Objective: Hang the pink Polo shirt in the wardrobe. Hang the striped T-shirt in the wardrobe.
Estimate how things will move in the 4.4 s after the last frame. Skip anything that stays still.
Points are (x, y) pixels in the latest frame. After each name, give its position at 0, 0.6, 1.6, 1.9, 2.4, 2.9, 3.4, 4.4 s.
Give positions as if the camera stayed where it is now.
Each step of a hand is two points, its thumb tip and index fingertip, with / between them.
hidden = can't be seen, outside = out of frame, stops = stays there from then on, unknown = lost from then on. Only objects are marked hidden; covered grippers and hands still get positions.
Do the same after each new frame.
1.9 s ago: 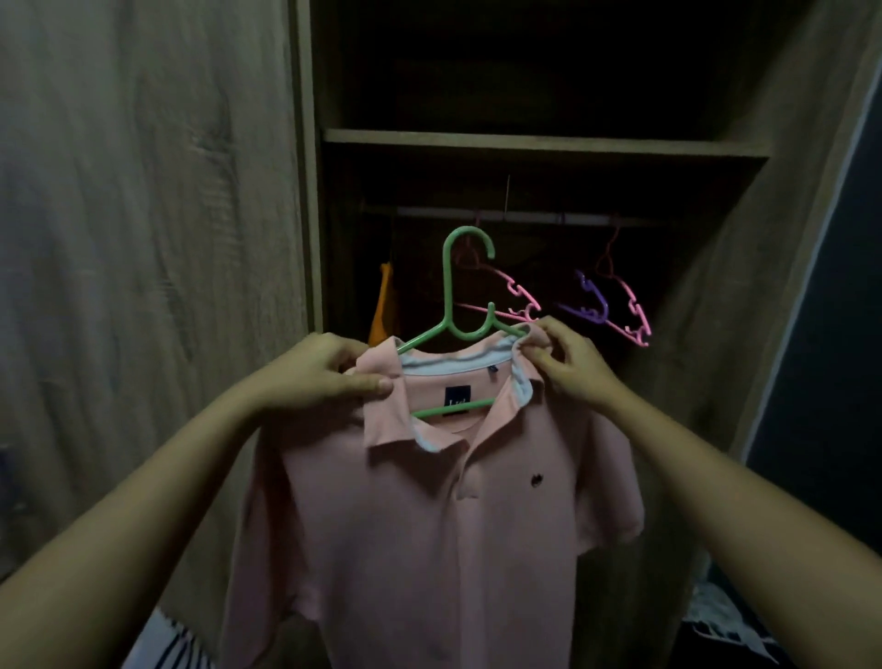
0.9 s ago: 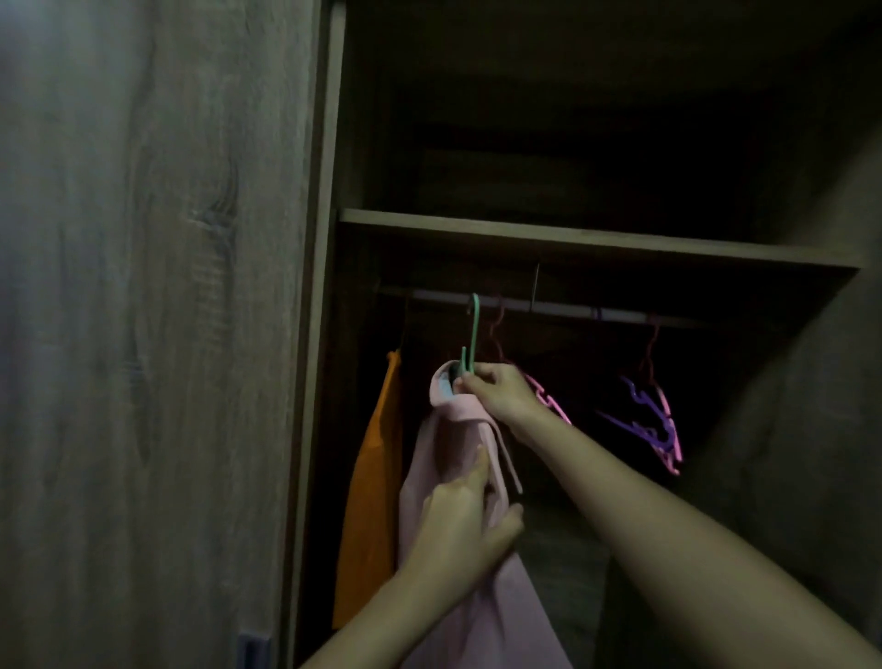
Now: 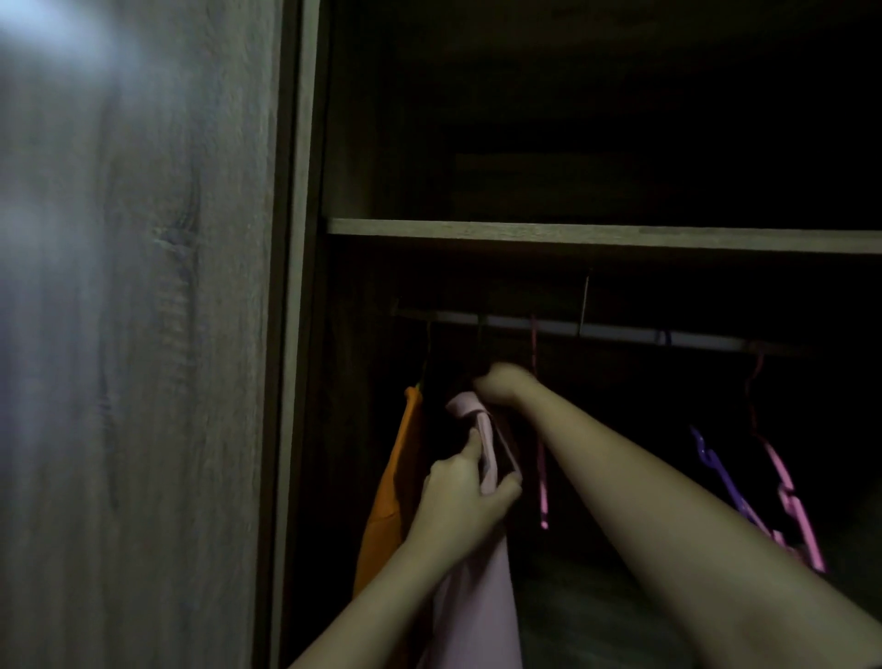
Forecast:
pink polo shirt: (475, 579) outside stops
left hand: (515, 465)/(481, 409) (210, 637)/(205, 565) outside outside outside unknown
right hand: (472, 381)/(479, 391) (304, 481)/(298, 476) outside outside outside outside outside/(169, 660) outside

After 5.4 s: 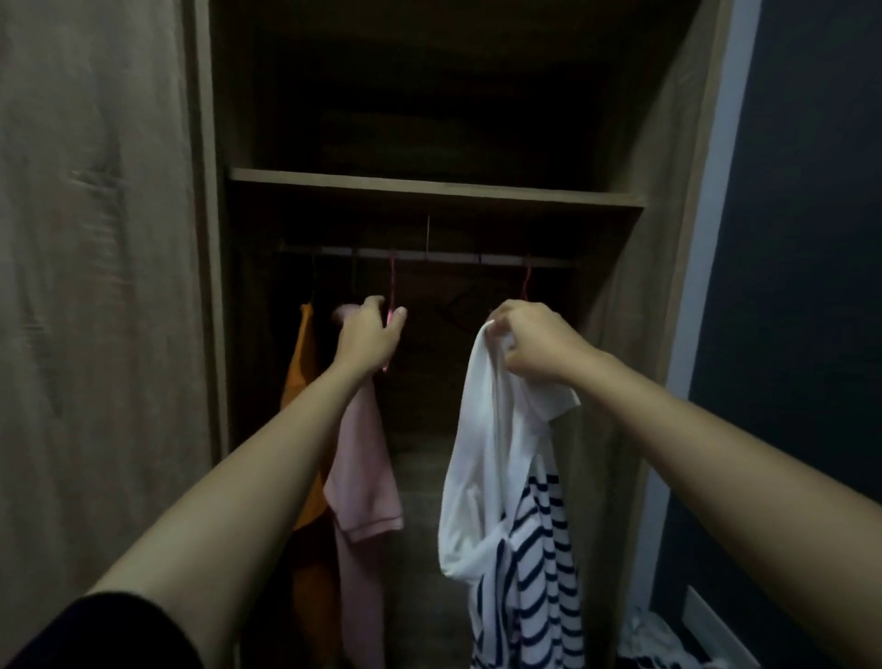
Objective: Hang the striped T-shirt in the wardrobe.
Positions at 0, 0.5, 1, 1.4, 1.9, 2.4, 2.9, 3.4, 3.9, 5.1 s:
white and navy striped T-shirt: (510, 510) (515, 441) (505, 466) (487, 538) (433, 611) (452, 642) (471, 628) (419, 636) (426, 625) (456, 597)
pink hanger: (391, 310) (412, 286) (424, 278) (350, 348) (215, 563) outside (401, 434) (386, 447) (376, 429) (479, 370)
left hand: (402, 308)/(379, 296) (394, 321)/(379, 309) (391, 313)/(382, 307) (285, 371)/(285, 378) (255, 505)/(270, 497) (283, 508)/(280, 472) (274, 560)/(314, 512) (389, 450)/(388, 395) (315, 402)/(331, 387) (245, 438)/(234, 485)
right hand: (508, 348)/(486, 331) (533, 331)/(511, 320) (521, 356)/(496, 342) (514, 399)/(488, 377) (433, 420)/(394, 387) (382, 342)/(413, 357) (492, 365)/(519, 392) (472, 387)/(501, 414) (526, 379)/(522, 387) (575, 354)/(569, 352)

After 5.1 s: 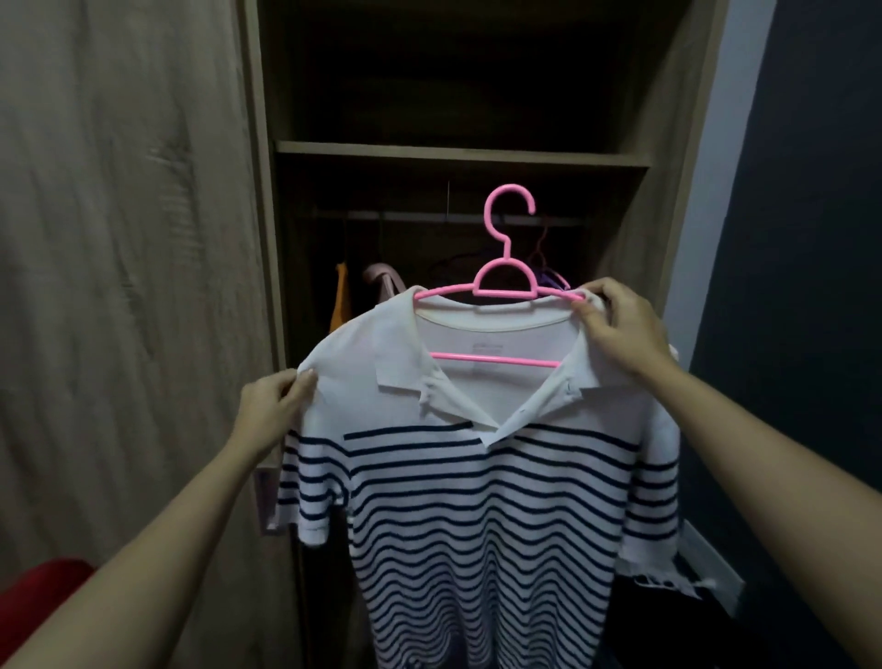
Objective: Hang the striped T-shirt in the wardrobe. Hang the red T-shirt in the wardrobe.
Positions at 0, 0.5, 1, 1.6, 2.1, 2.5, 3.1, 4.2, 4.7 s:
white and navy striped T-shirt: (482, 483) (467, 490) (423, 479) (401, 493) (446, 501) (484, 453) (452, 351) (435, 374) (435, 374)
pink hanger: (504, 295) (471, 301) (436, 296) (396, 305) (470, 313) (468, 285) (430, 236) (422, 254) (422, 254)
left hand: (311, 369)/(305, 406) (386, 318)/(378, 320) (359, 304)/(347, 314) (324, 323)/(312, 332) (448, 356)/(414, 343) (491, 354)/(469, 301) (470, 284)/(453, 247) (217, 427)/(203, 402) outside
right hand: (579, 296)/(574, 296) (545, 297)/(540, 295) (564, 352)/(571, 335) (612, 426)/(614, 393) (448, 309)/(448, 324) (461, 302)/(461, 313) (434, 245)/(432, 250) (255, 364)/(245, 366) (13, 545)/(9, 550)

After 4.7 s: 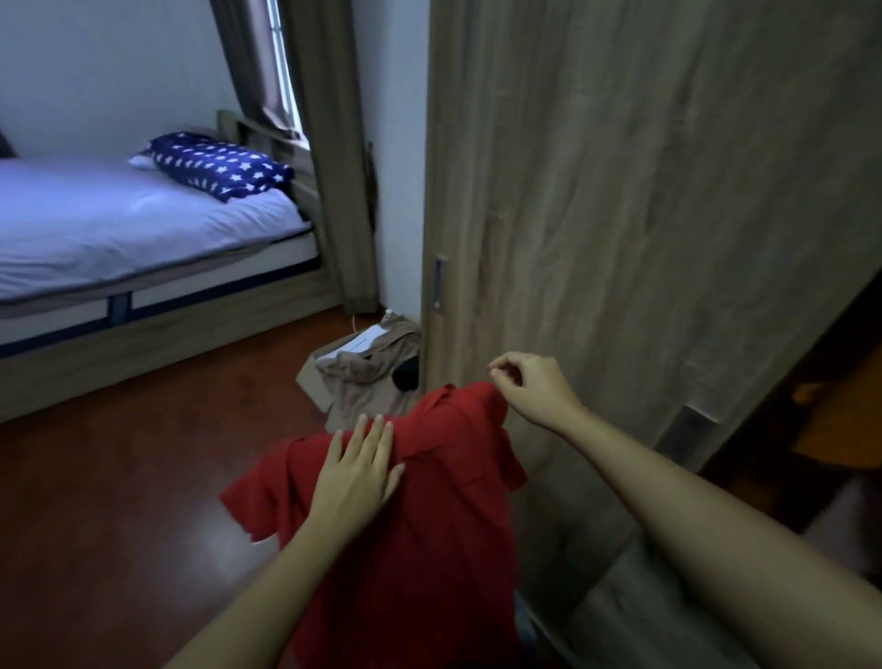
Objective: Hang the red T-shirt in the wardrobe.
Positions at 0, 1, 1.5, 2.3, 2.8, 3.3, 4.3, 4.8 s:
red collared T-shirt: (413, 531) (402, 475) (400, 465) outside outside outside outside outside
left hand: (399, 468)/(386, 441) (416, 384)/(418, 366) (429, 324)/(422, 312) (468, 355)/(559, 376) outside outside outside outside
right hand: (493, 372)/(488, 372) (473, 351)/(456, 329) (483, 342)/(463, 337) outside unknown

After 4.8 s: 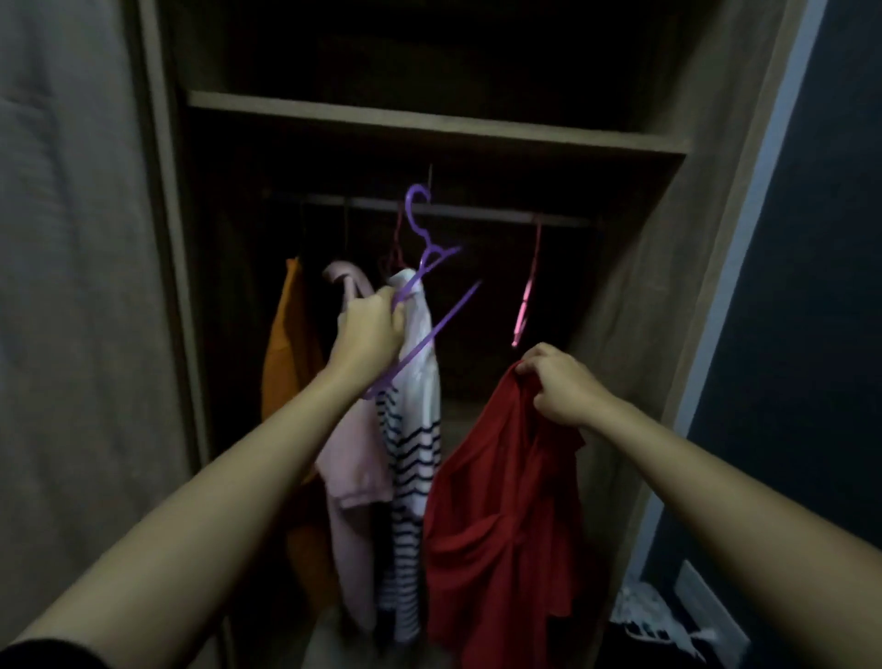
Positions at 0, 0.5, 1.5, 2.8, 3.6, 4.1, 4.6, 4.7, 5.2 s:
red collared T-shirt: (503, 517) (444, 602) outside (460, 628) (415, 606) (429, 607) (435, 580) (435, 581) (432, 569)
purple hanger: (425, 269) (243, 464) (415, 359) (491, 386) (447, 354) (449, 341) (460, 313) (459, 315) (491, 292)
left hand: (390, 304)/(385, 301) (123, 524)/(148, 486) (333, 604)/(331, 573) (428, 444)/(408, 392) (326, 388)/(333, 376) (293, 364)/(300, 353) (265, 379)/(268, 367) (255, 382)/(262, 378) (196, 414)/(219, 378)
right hand: (537, 398)/(512, 373) (488, 451)/(459, 400) (419, 342)/(443, 347) (506, 376)/(511, 382) (577, 389)/(569, 369) (571, 364)/(557, 349) (574, 335)/(581, 315) (571, 335)/(582, 312) (597, 325)/(608, 310)

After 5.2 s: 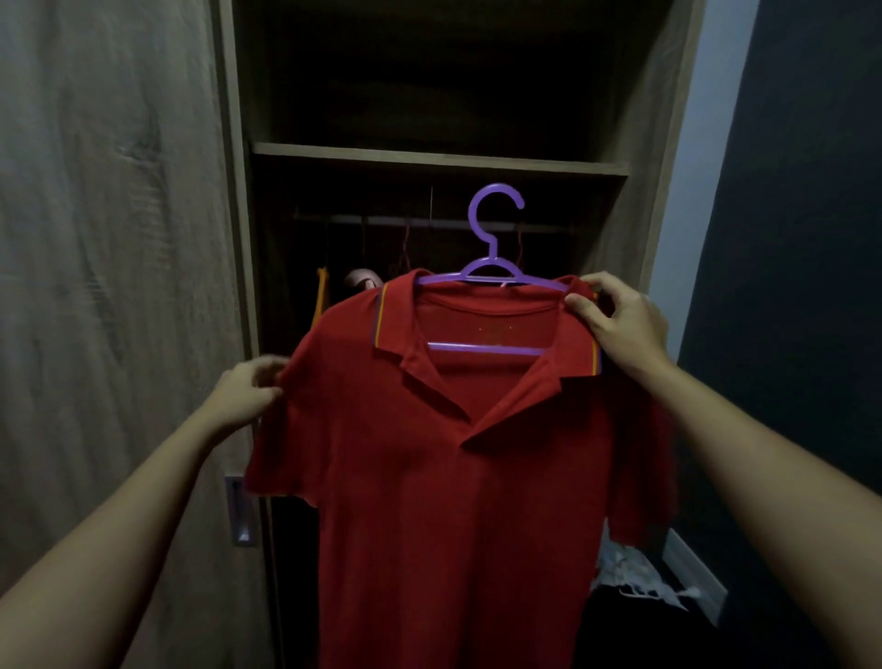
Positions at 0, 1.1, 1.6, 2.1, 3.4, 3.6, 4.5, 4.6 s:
red collared T-shirt: (462, 469) (437, 504) (464, 391) (467, 395) (498, 380) (497, 382) hidden hidden
purple hanger: (492, 279) (461, 305) (456, 306) (460, 318) (465, 245) (469, 246) hidden hidden
pink hanger: (518, 258) (518, 258) (493, 280) (510, 273) (537, 266) (538, 268) hidden hidden
left hand: (283, 376)/(297, 350) (450, 378)/(445, 378) (438, 355)/(432, 348) (443, 357)/(438, 355) (486, 285)/(478, 279) (493, 293)/(467, 264) (145, 475)/(108, 468) (22, 549)/outside
right hand: (564, 295)/(572, 286) (453, 317)/(446, 343) (480, 279)/(504, 283) (461, 285)/(498, 281) (552, 296)/(553, 266) (554, 303)/(550, 271) (223, 454)/(220, 424) (137, 496)/(138, 459)

